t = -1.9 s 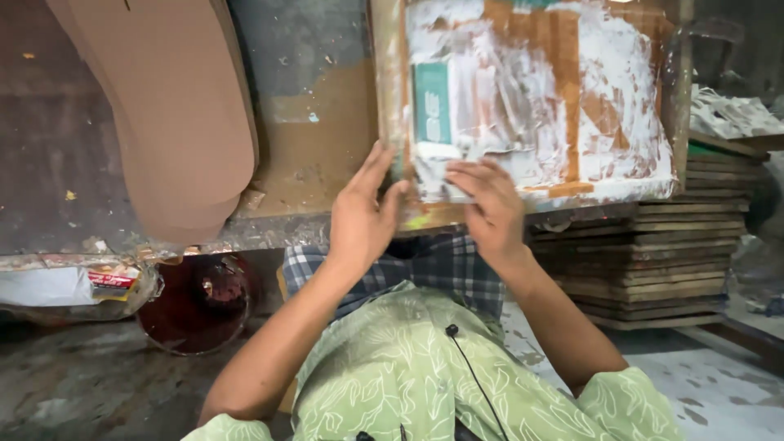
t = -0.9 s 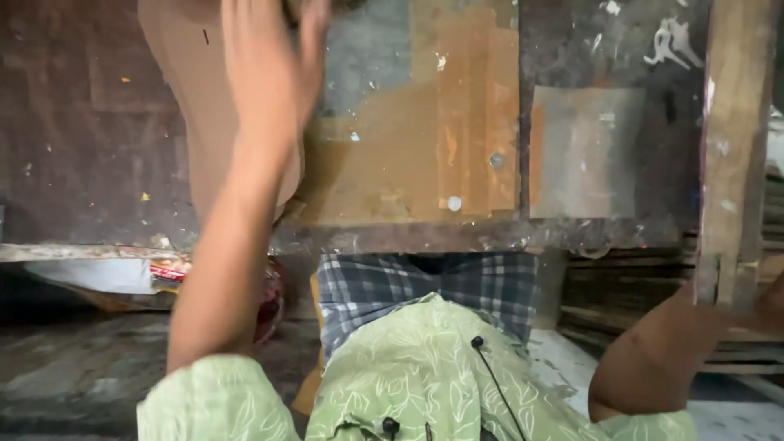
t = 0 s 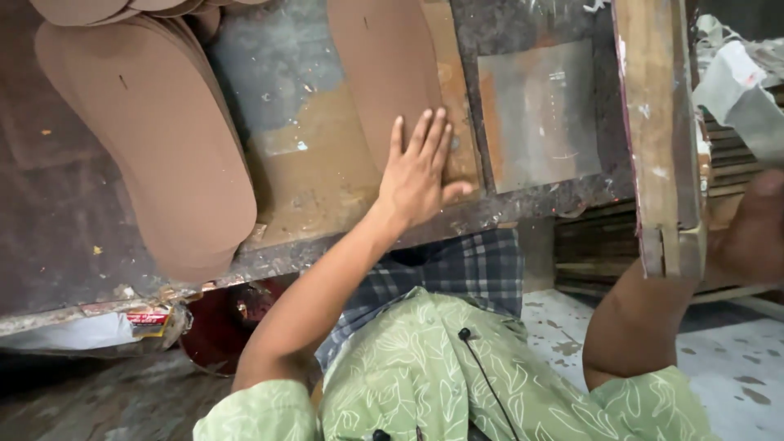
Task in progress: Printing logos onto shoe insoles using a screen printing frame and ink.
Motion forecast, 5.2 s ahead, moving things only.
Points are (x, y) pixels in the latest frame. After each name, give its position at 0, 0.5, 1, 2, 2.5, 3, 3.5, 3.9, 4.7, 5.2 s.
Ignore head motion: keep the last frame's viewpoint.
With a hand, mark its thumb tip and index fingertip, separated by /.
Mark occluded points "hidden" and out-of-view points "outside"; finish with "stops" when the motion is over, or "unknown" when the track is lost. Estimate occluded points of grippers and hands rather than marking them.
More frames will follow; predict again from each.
wooden screen printing frame: (659, 110) (640, 101) (651, 106) (545, 80) (505, 75) (508, 69) (492, 67) (572, 70) (622, 85) (652, 93)
small ink squeegee: (747, 108) (738, 113) (754, 111) (539, 150) (451, 169) (418, 81) (422, 169) (644, 122) (700, 106) (737, 95)
brown insole: (390, 80) (389, 69) (394, 91) (371, 72) (371, 72) (371, 72) (371, 72) (371, 72) hidden hidden
brown insole: (165, 135) (165, 135) (165, 135) (165, 135) (165, 135) (165, 135) (165, 135) (165, 135) (165, 137) (347, 68)
left hand: (468, 185)/(444, 121) (463, 168)/(440, 107) (467, 202)/(449, 137) (424, 197)/(408, 137) (385, 172)/(361, 150) (380, 192)/(357, 156) (382, 191)/(360, 153) (365, 101)/(351, 81) (266, 172)/(188, 137) (444, 161)/(412, 104)
right hand: (770, 155)/(769, 112) (752, 145)/(781, 110) (762, 143)/outside (548, 153)/(550, 122) (468, 183)/(448, 163) (425, 100)/(407, 86) (443, 192)/(420, 173) (646, 150)/(664, 130) unknown

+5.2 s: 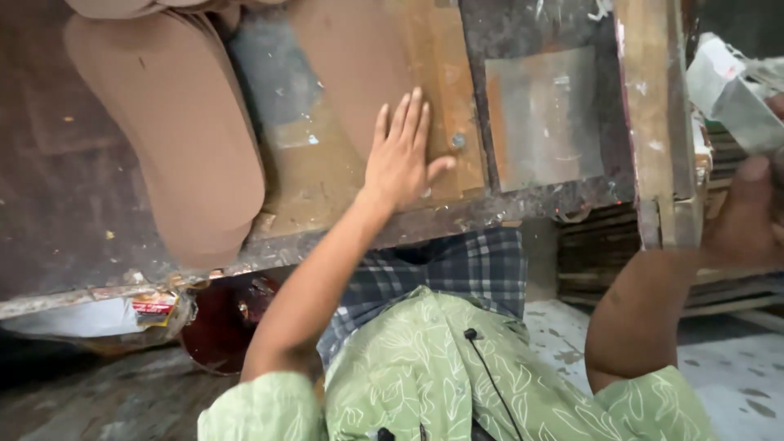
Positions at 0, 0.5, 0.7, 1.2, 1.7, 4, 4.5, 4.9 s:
wooden screen printing frame: (662, 104) (677, 121) (658, 118) (672, 130) (641, 112) hidden hidden (676, 113)
small ink squeegee: (745, 108) (762, 121) (748, 123) (765, 135) (734, 122) hidden hidden (772, 124)
brown insole: (361, 74) (405, 110) (404, 106) (402, 78) (399, 83) (222, 36) (179, 10) (179, 10)
brown insole: (178, 123) (178, 123) (178, 123) (178, 123) (178, 123) (178, 123) (281, 117) (406, 78)
left hand: (454, 166)/(424, 110) (470, 225)/(460, 165) (442, 190)/(449, 155) (440, 179)/(457, 148) (451, 216)/(459, 171) (166, 29)/(158, 37) (359, 193)/(344, 158) (479, 185)/(461, 122)
right hand: (756, 163)/(764, 124) (771, 162)/outside (771, 159)/outside outside (735, 151)/(759, 120) unknown

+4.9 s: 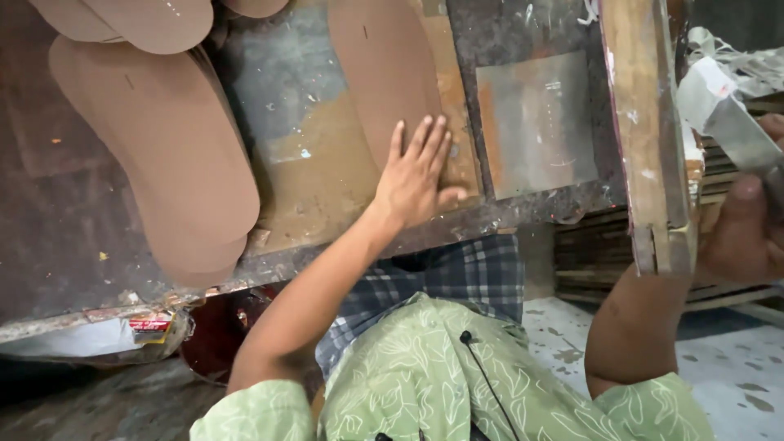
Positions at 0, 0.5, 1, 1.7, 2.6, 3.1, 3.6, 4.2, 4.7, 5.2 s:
wooden screen printing frame: (647, 116) (534, 88) (497, 86) (507, 73) (633, 54) (637, 66) (655, 117) (536, 81) (498, 85) (484, 81)
small ink squeegee: (737, 125) (520, 151) (412, 129) (492, 150) (719, 129) (690, 76) (745, 129) (517, 143) (413, 119) (419, 199)
brown insole: (390, 86) (362, 74) (362, 74) (362, 74) hidden hidden hidden hidden hidden hidden
brown insole: (169, 141) (169, 141) (169, 141) (169, 141) (169, 141) (194, 160) (392, 63) (364, 75) stops
left hand: (465, 190)/(444, 128) (422, 191)/(408, 134) (374, 198)/(353, 164) (383, 175)/(377, 134) unknown
right hand: (760, 159)/(762, 122) (540, 169)/(532, 140) (427, 145)/(412, 129) (508, 183)/(497, 159) (746, 170)/(739, 143) (701, 138)/(704, 117) (766, 167)/(778, 134) (543, 168)/(534, 142) (427, 136)/(412, 123) (438, 210)/(415, 193)

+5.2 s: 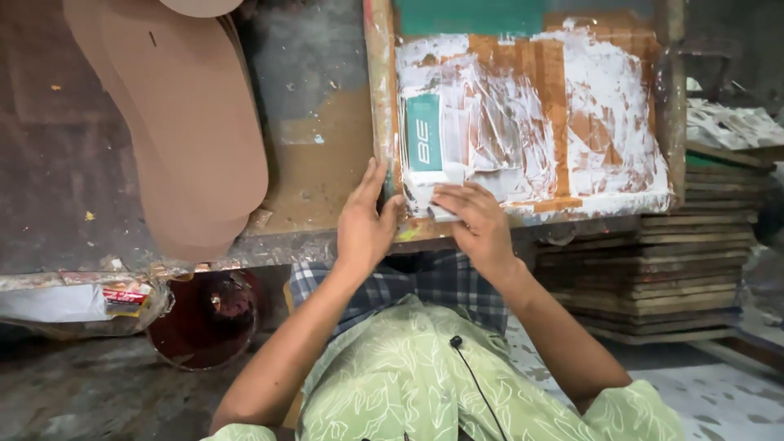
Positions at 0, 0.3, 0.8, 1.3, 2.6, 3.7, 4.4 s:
wooden screen printing frame: (527, 98) (602, 101) (591, 115) (581, 66) (662, 128) (528, 92) (533, 86)
small ink squeegee: (441, 206) (635, 166) (680, 189) (637, 164) (738, 162) (443, 154) (468, 179)
brown insole: (418, 75) (418, 75) (328, 42) hidden hidden hidden hidden
brown insole: (186, 108) (186, 108) (186, 108) (163, 186) (424, 94) hidden (371, 55)
left hand: (401, 200)/(384, 160) (418, 127)/(412, 93) (284, 63)/(275, 74) (240, 254)/(196, 232) (470, 202)/(464, 146) (393, 193)/(371, 159) (407, 190)/(397, 149)
right hand: (458, 219)/(438, 199) (628, 196)/(643, 174) (686, 218)/(712, 191) (642, 188)/(666, 160) (746, 192)/(775, 169) (451, 165)/(441, 146) (483, 204)/(470, 177)

